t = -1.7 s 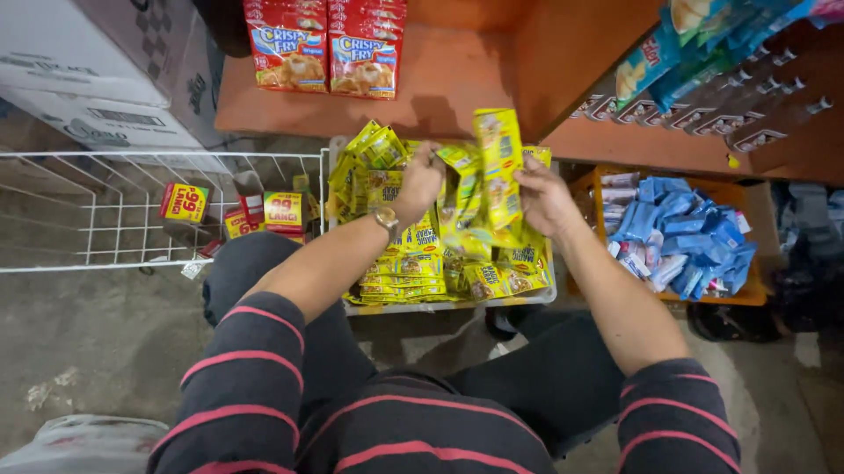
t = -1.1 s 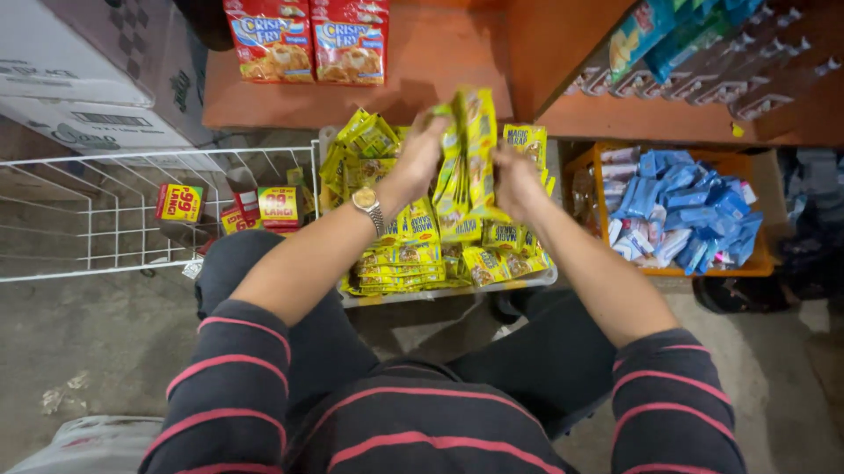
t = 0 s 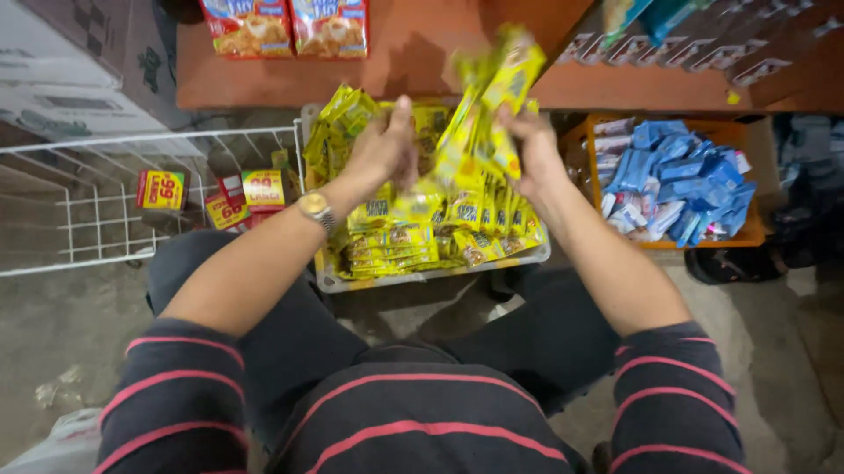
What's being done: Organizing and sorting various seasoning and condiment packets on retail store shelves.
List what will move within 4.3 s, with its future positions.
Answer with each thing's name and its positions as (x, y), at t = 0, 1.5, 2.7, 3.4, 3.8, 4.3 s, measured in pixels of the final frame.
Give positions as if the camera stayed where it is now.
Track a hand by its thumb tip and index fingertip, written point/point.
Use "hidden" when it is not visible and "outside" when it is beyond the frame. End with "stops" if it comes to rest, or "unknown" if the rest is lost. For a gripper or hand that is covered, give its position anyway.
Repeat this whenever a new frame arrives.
bunch of yellow Magic Sarap sachets: (488, 112) (464, 96) (425, 76) (446, 100) (453, 88) (496, 78)
left hand: (407, 105)/(421, 149) (490, 100)/(424, 39) (440, 53)/(407, 26) (451, 72)/(418, 67) (454, 86)/(416, 84) (402, 50)/(403, 62)
right hand: (499, 117)/(489, 106) (492, 84)/(482, 71) (443, 127)/(458, 85) (450, 105)/(465, 90) (462, 102)/(465, 93) (521, 68)/(495, 73)

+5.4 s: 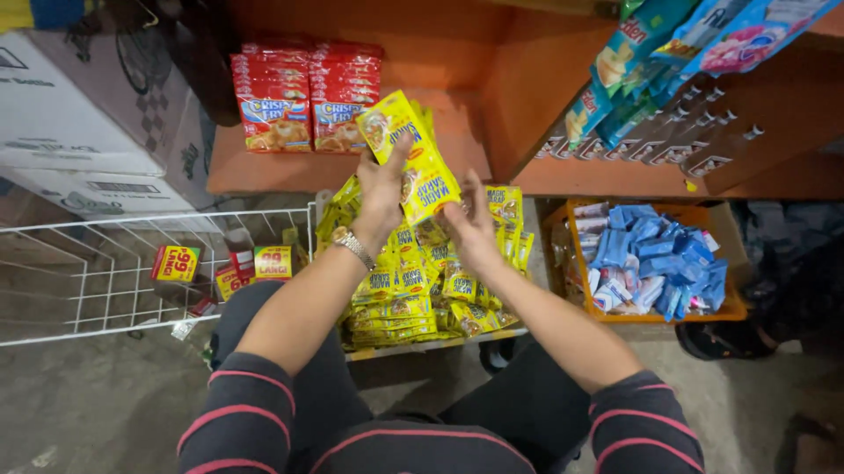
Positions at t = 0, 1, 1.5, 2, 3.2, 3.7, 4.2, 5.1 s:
bunch of yellow Magic Sarap sachets: (409, 155) (440, 201) (422, 179) (413, 163) (437, 176) (483, 128) (480, 134) (478, 95)
left hand: (411, 141)/(398, 134) (457, 182)/(404, 143) (431, 151)/(378, 125) (407, 132)/(358, 120) (411, 147)/(389, 156) (385, 251)/(376, 215) (388, 250)/(383, 212) (381, 255)/(380, 210)
right hand: (443, 209)/(458, 175) (470, 190)/(467, 181) (426, 217)/(430, 190) (446, 202)/(449, 182) (456, 196)/(452, 182) (493, 126)/(488, 124) (485, 145)/(484, 149) (462, 111)/(470, 112)

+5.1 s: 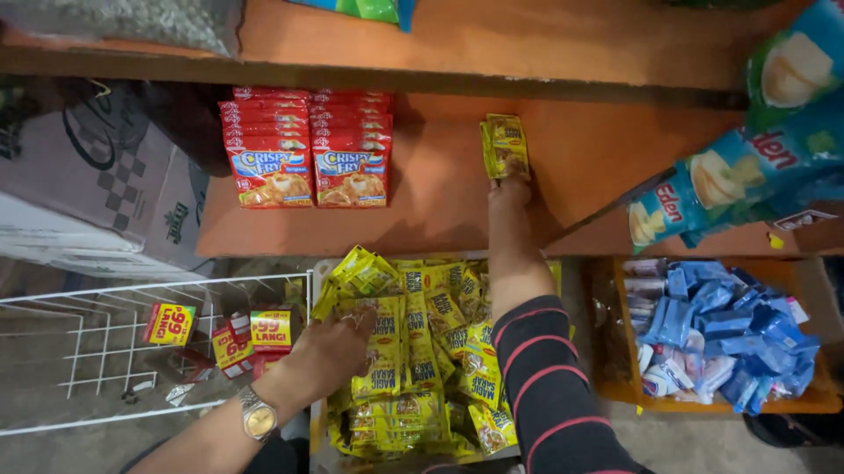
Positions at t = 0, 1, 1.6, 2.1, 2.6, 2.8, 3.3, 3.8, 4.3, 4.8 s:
bunch of yellow Magic Sarap sachets: (504, 146) (508, 170) stops
bunch of yellow Magic Sarap sachets: (483, 362) (483, 362) (483, 362) (483, 362) (483, 362) (483, 362) (504, 355) (505, 362) (519, 355) (554, 340)
left hand: (364, 371)/(366, 310) (355, 334)/(336, 254) (355, 347)/(363, 310) (495, 412)/(463, 342) (506, 402)/(461, 329) (499, 399)/(457, 328) (486, 391)/(460, 337) (507, 427)/(487, 363) (510, 373)/(490, 319) (434, 303)/(428, 267)
right hand: (484, 162)/(495, 161) (557, 313)/(553, 282) (501, 356)/(518, 341) (599, 321)/(595, 324) (594, 329)/(587, 324) (565, 351)/(560, 348) (540, 343)/(539, 342) (487, 368)/(542, 345) (521, 352)/(508, 331) (644, 331)/(544, 302)

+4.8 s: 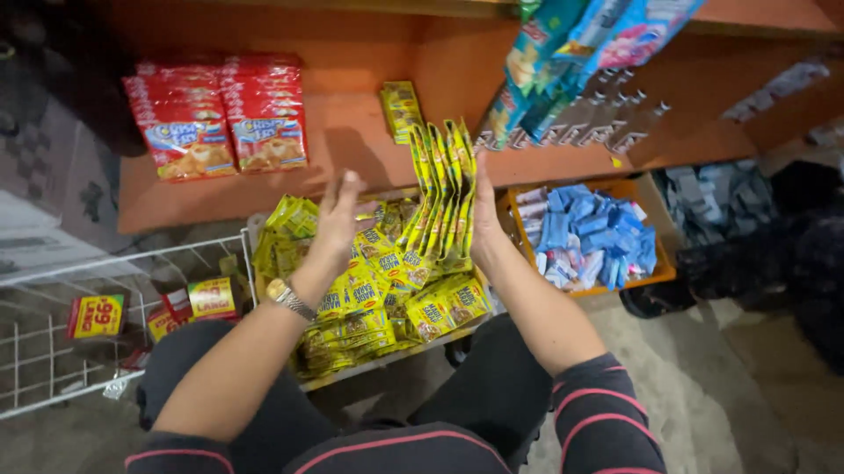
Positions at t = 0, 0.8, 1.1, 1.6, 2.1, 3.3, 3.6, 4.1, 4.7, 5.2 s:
bunch of yellow Magic Sarap sachets: (442, 192) (336, 199) (324, 202) (346, 207) (298, 209) (368, 207) (380, 202) (326, 220) (327, 234) (313, 232)
left hand: (352, 177)/(344, 170) (362, 187)/(341, 181) (349, 178)/(332, 173) (381, 196)/(351, 183) (301, 160)/(322, 164) (307, 158)/(337, 169) (325, 170)/(337, 173) (358, 185)/(362, 202) (390, 198)/(381, 195) (418, 204)/(363, 187)
right hand: (486, 157)/(427, 163) (380, 218)/(373, 202) (362, 242)/(362, 208) (403, 197)/(392, 190) (360, 251)/(376, 189) (408, 188)/(389, 201) (423, 184)/(406, 190) (395, 206)/(380, 198) (400, 199)/(375, 196) (380, 202)/(352, 198)

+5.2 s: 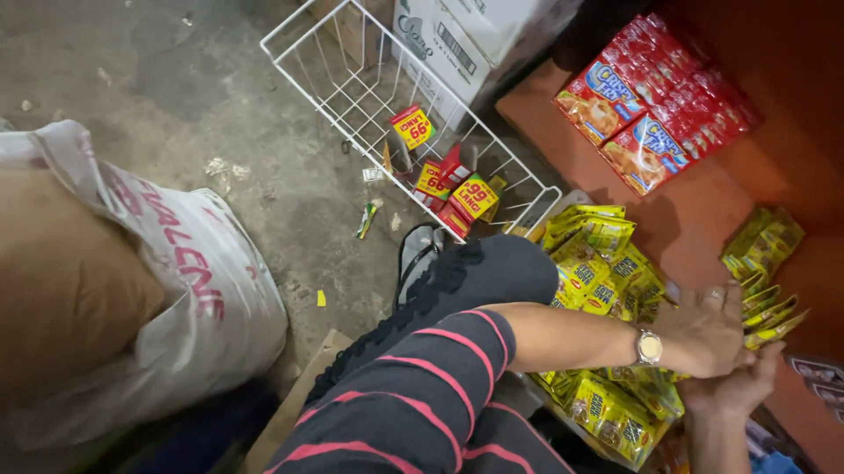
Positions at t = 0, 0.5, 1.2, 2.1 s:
bunch of yellow Magic Sarap sachets: (762, 313) (748, 318) (712, 283) (723, 231)
left hand: (758, 357)/(729, 281) (803, 310)/(756, 250) (716, 228)/(650, 208) (693, 269)/(665, 231)
right hand: (781, 337)/(732, 288) (796, 357)/(756, 311) (734, 311)/(716, 298) (729, 246)/(720, 242)

